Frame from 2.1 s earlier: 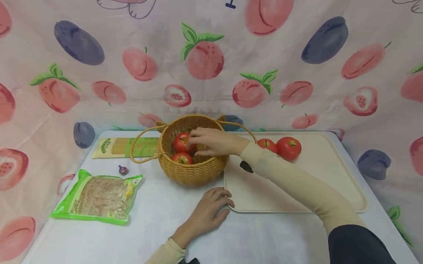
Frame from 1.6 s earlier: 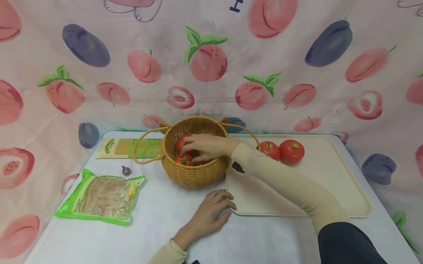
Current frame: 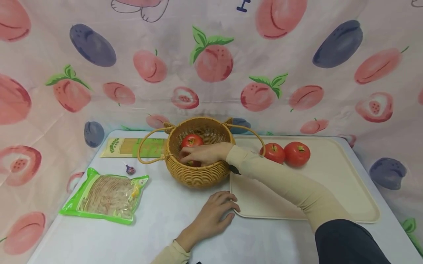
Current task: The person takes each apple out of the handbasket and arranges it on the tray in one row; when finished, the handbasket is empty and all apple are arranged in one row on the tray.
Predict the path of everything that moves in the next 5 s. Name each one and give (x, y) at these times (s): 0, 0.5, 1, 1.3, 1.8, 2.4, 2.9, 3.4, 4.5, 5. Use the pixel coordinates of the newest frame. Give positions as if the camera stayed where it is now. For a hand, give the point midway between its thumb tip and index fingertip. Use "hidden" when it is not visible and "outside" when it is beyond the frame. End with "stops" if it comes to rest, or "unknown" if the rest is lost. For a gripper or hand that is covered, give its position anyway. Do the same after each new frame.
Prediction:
red apple: (192, 162) (194, 162) (195, 164) (196, 165) (197, 164) (196, 163) (195, 159) (199, 154) (210, 148) (218, 142)
right hand: (188, 165) (188, 166) (190, 169) (191, 169) (193, 170) (192, 168) (191, 165) (195, 157) (205, 149) (213, 143)

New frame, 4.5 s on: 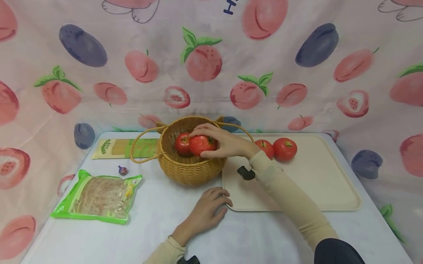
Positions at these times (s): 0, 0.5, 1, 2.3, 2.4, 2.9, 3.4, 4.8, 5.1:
red apple: (202, 144) (209, 138) (216, 135) (247, 141) (250, 141) (259, 142) (266, 141) (290, 137) (298, 137)
right hand: (197, 146) (205, 139) (213, 136) (246, 139) (248, 138) (258, 140) (263, 140) (288, 133) (296, 131)

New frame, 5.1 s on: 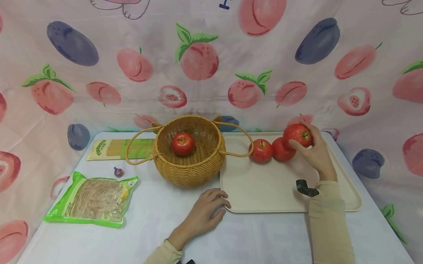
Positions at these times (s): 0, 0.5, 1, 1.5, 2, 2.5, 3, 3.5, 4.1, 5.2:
red apple: (297, 137) (306, 139) (310, 143) (308, 146) stops
right hand: (296, 130) (305, 131) (310, 134) (308, 138) (307, 139) (308, 137) (303, 132) (271, 134) (245, 137) (210, 138)

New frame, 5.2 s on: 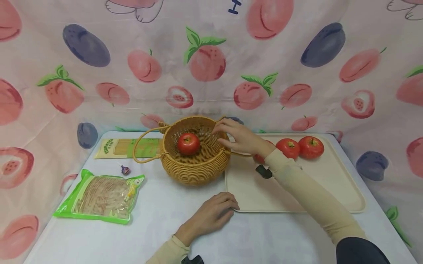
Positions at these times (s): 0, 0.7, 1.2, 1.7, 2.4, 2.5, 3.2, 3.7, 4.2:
red apple: (189, 144) (189, 144) (189, 144) (187, 144) (188, 145) (188, 145) (195, 148) (197, 155) (196, 155)
right hand: (216, 138) (202, 141) (196, 144) (188, 145) (187, 150) (188, 150) (193, 156) (195, 162) (195, 163)

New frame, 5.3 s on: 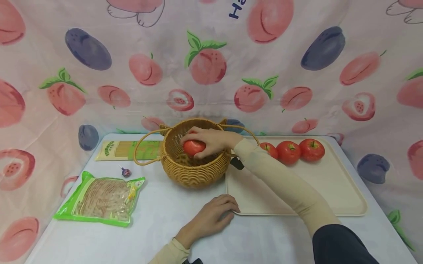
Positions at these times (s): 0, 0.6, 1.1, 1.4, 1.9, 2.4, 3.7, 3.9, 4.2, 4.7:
red apple: (195, 146) (202, 137) (209, 135) (213, 132) (224, 128) (235, 127) (262, 131) (265, 132) (274, 136) (285, 135)
right hand: (189, 150) (196, 141) (203, 137) (207, 133) (219, 128) (230, 127) (258, 130) (261, 130) (269, 134) (280, 133)

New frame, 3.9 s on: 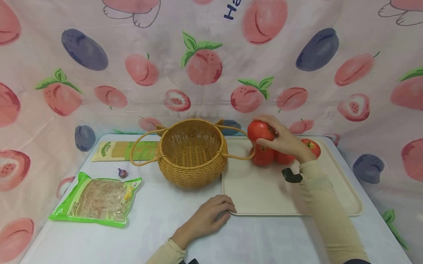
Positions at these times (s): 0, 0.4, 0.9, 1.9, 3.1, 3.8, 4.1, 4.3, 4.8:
red apple: (261, 132) (270, 136) (281, 135) (301, 136) (322, 137) (330, 141) (331, 141) (331, 141) (328, 145)
right hand: (257, 131) (265, 134) (276, 133) (295, 133) (316, 134) (323, 137) (325, 137) (324, 137) (321, 143)

